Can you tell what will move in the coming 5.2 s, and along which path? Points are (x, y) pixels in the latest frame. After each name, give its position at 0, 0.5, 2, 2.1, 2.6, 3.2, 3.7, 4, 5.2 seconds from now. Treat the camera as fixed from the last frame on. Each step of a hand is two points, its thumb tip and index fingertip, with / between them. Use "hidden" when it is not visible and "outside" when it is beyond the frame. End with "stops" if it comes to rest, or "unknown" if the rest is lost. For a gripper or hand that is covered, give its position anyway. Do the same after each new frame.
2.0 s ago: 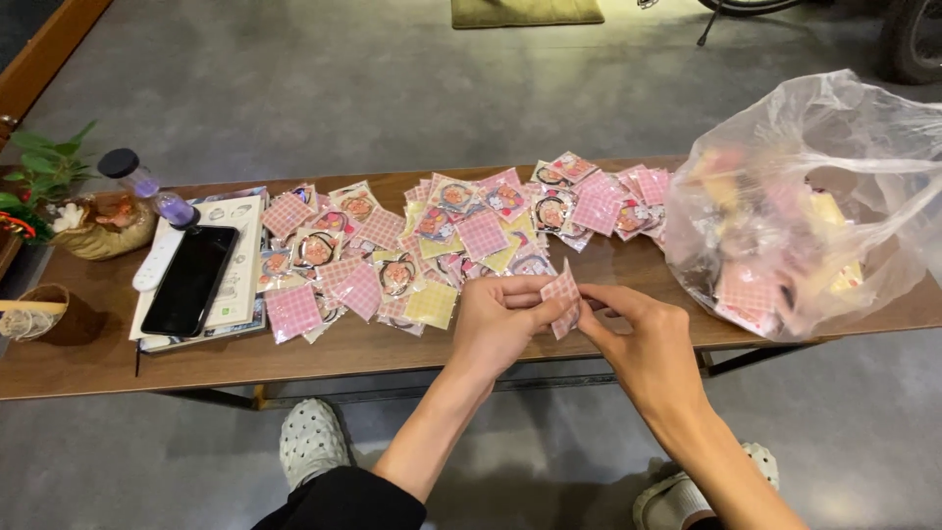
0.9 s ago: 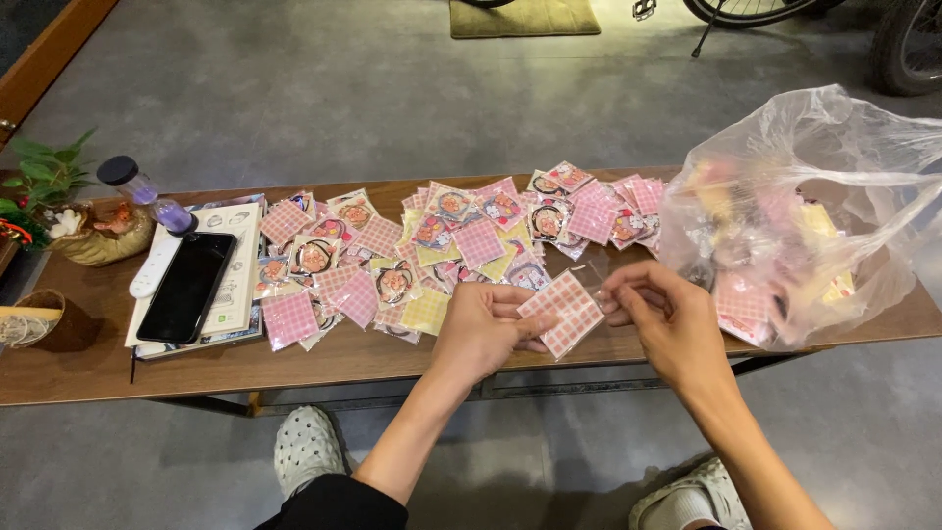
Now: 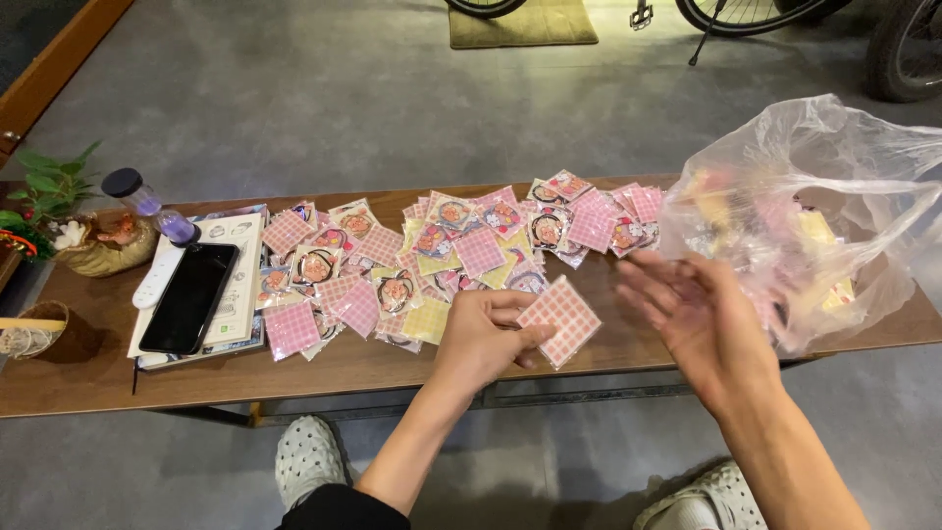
pink checkered packet with bunny card: (559, 321) (556, 300) (588, 327) (586, 327) (587, 325) (583, 319) (575, 308) (553, 327) (566, 316)
purple hair tie: (689, 290) hidden (644, 316) (644, 316) (645, 316) (646, 315) (656, 313) (635, 322) (651, 312)
left hand: (554, 330)/(554, 304) (556, 327)/(543, 300) (576, 351)/(574, 332) (575, 351)/(574, 332) (573, 350)/(573, 329) (575, 341)/(572, 325) (565, 329)/(565, 316) (565, 312)/(557, 304) (541, 285)/(545, 283)
right hand: (684, 257)/(680, 279) (596, 303)/(587, 303) (576, 298)/(570, 296) (574, 299)/(569, 299) (571, 299)/(570, 296) (589, 304)/(586, 305) (595, 298)/(590, 301) (576, 317)/(573, 315) (605, 293)/(597, 288)

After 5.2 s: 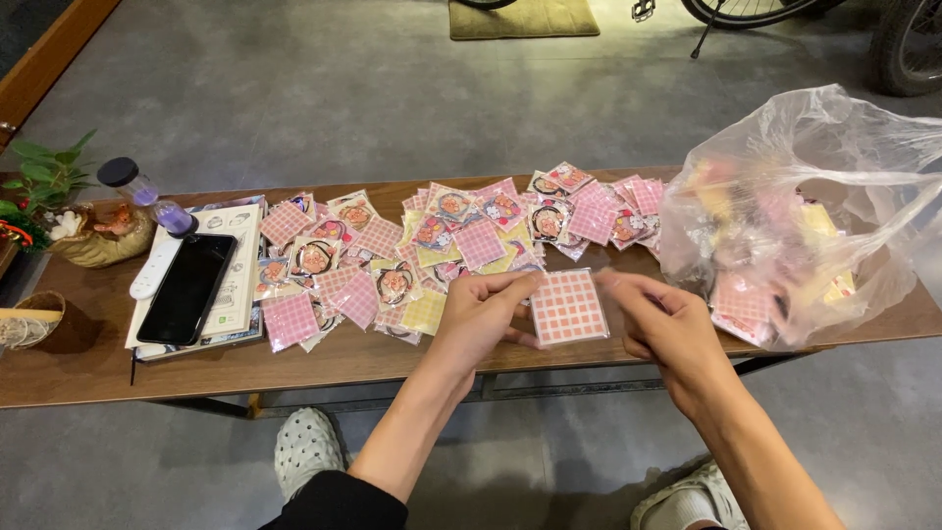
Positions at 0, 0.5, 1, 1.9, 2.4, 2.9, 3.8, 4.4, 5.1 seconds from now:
pink checkered packet with bunny card: (568, 308) (578, 305) (590, 304) (547, 312) (557, 317) (571, 320) (576, 316) (564, 308) (732, 221)
purple hair tie: (653, 303) (593, 331) hidden hidden (579, 279) (577, 281) hidden hidden hidden
left hand: (543, 276)/(546, 275) (575, 324)/(591, 319) (600, 335)/(605, 320) (561, 304)/(548, 291) (558, 314)/(541, 278) (573, 316)/(564, 299) (568, 301)/(563, 304) (556, 290)/(552, 294) (546, 294)/(541, 275)
right hand: (607, 284)/(599, 279) (610, 285)/(578, 302) (609, 295)/(586, 296) (571, 312)/(571, 307) (583, 300)/(583, 298) (580, 296)/(577, 292) (591, 290)/(598, 278) (593, 290)/(603, 269) (782, 228)/(760, 223)

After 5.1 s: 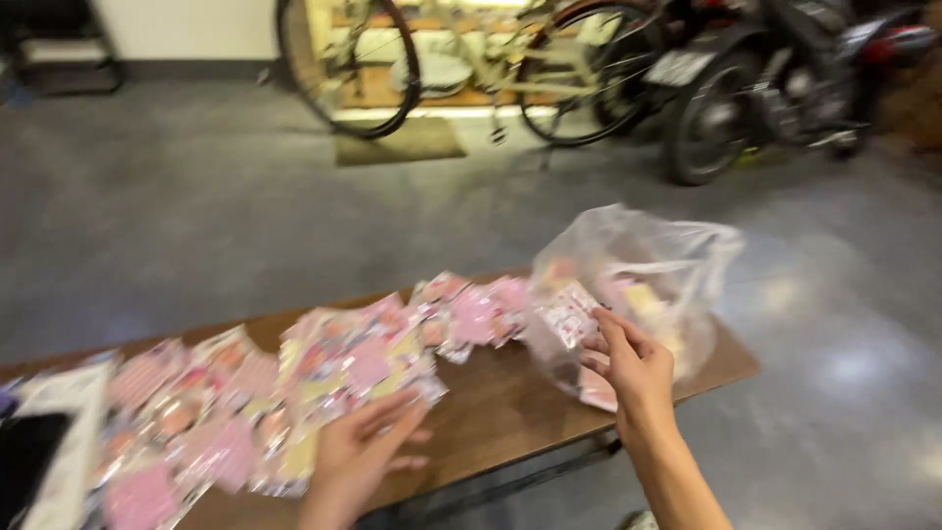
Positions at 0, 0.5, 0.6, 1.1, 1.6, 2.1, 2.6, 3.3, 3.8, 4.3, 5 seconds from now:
pink checkered packet with bunny card: (570, 315) (646, 294) (637, 296) hidden hidden hidden hidden hidden hidden hidden hidden
pink checkered packet: hidden hidden hidden hidden (458, 362) (488, 410) (478, 419) (466, 427) (473, 430) (476, 431) (471, 418)
left hand: (422, 413)/(420, 392) (418, 425)/(415, 408) (423, 424)/(422, 410) (396, 427)/(407, 414) (380, 428)/(391, 413) (468, 419)/(471, 410) (478, 415)/(478, 405) (471, 427)/(469, 407) (467, 431)/(467, 413) (464, 434)/(466, 417) (456, 427)/(448, 408)
right hand: (603, 318)/(591, 314) (630, 299)/(655, 280) (629, 307)/(645, 287) (463, 385)/(463, 356) (459, 388)/(461, 381) (487, 422)/(481, 408) (499, 443)/(492, 396) (484, 439)/(486, 417) (490, 432)/(492, 418) (498, 427)/(501, 416) (517, 393)/(523, 387)

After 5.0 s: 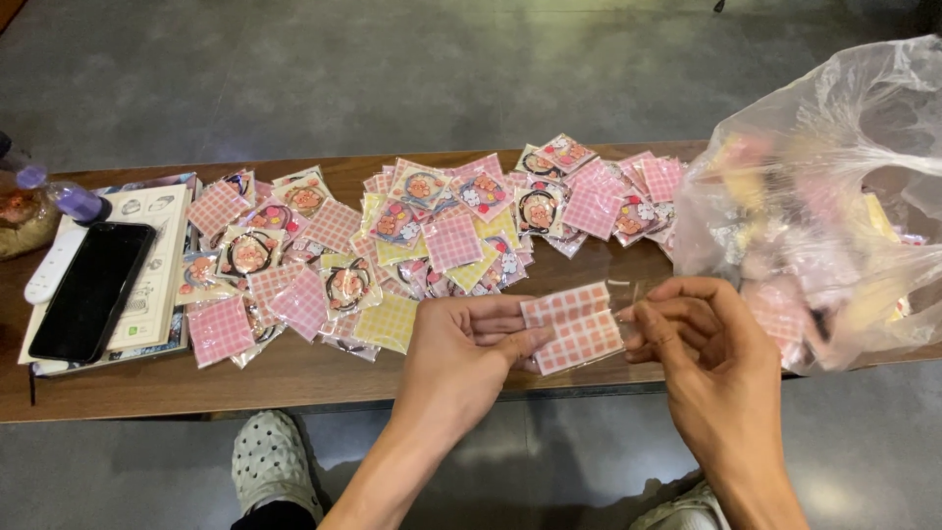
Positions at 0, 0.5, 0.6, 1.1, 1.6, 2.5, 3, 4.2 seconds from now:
pink checkered packet: (573, 327) (568, 323) (568, 325) (563, 319) (570, 324) (586, 331) (599, 344) (554, 336)
blue-gray hair tie: (636, 321) (624, 326) (629, 319) (653, 282) (696, 323) (666, 338) (656, 344) (651, 351)
left hand: (552, 334)/(543, 307) (552, 329)/(547, 302) (552, 330)/(552, 304) (550, 327)/(541, 287) (568, 338)/(564, 323) (579, 331)/(585, 325) (587, 349)/(595, 340) (570, 315)/(566, 315)
right hand: (644, 310)/(654, 304) (632, 314)/(591, 299) (619, 315)/(582, 309) (699, 292)/(674, 287) (680, 300)/(703, 333) (618, 312)/(595, 309) (601, 314)/(577, 311) (591, 323)/(577, 340)

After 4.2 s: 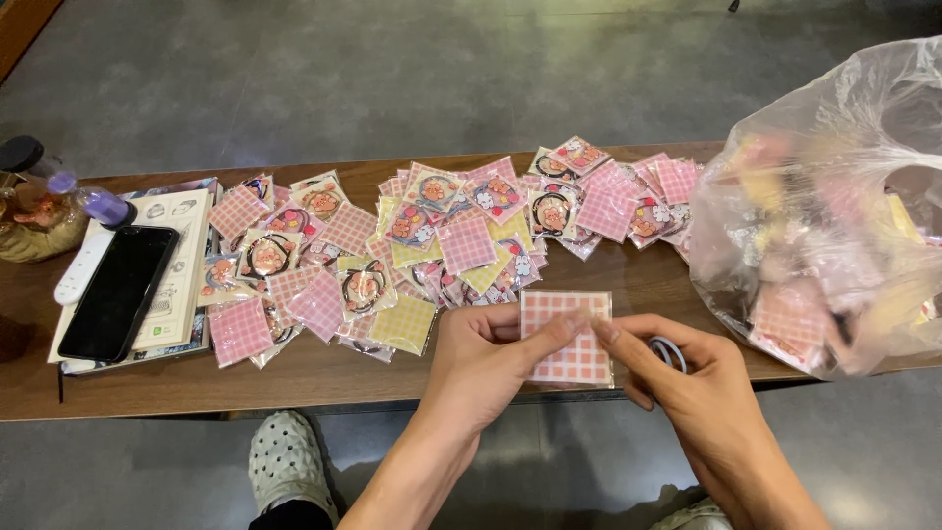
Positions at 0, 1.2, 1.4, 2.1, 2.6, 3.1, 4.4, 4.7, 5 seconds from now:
pink checkered packet: (567, 339) (582, 365) (582, 354) (579, 343) (576, 336) (724, 285) hidden hidden hidden
blue-gray hair tie: (665, 355) (670, 357) (678, 356) (625, 365) hidden hidden hidden hidden hidden
left hand: (582, 318)/(579, 318) (587, 323)/(590, 333) (570, 312)/(577, 308) (557, 361)/(577, 318) (569, 409)/(598, 345) (514, 349)/(540, 299) (530, 290)/(520, 276) (557, 504)/(543, 442) unknown
right hand: (604, 326)/(590, 343) (600, 339)/(592, 349) (613, 325)/(598, 338) (648, 314)/(609, 333) (611, 351)/(595, 330) (779, 296)/(760, 279) (735, 301)/(717, 279) outside/(699, 464) unknown

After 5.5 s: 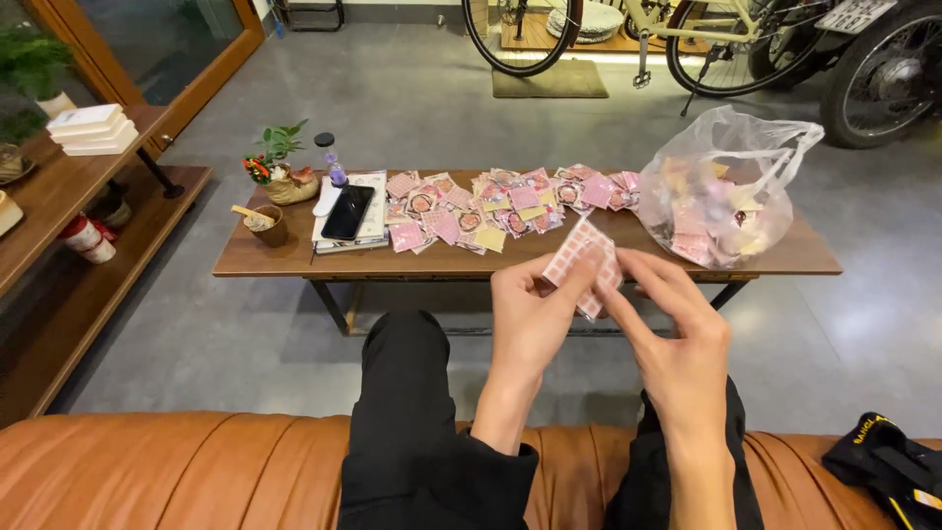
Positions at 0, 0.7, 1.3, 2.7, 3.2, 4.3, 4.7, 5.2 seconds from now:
pink checkered packet: (584, 266) (603, 278) (609, 269) (624, 280) (630, 282) (636, 292) stops
left hand: (595, 259)/(603, 280) (613, 272)/(628, 271) (619, 267)/(619, 258) (632, 290)/(636, 263) (628, 292)/(636, 262) (632, 295)/(637, 274) (633, 295)/(638, 274) (629, 296)/(625, 271)
right hand: (602, 291)/(607, 257) (623, 288)/(632, 257) (630, 292)/(638, 259) (644, 291)/(645, 279) (649, 291)/(654, 280) (666, 288)/(667, 285) (670, 288)/(670, 285) (702, 293)/(699, 283)

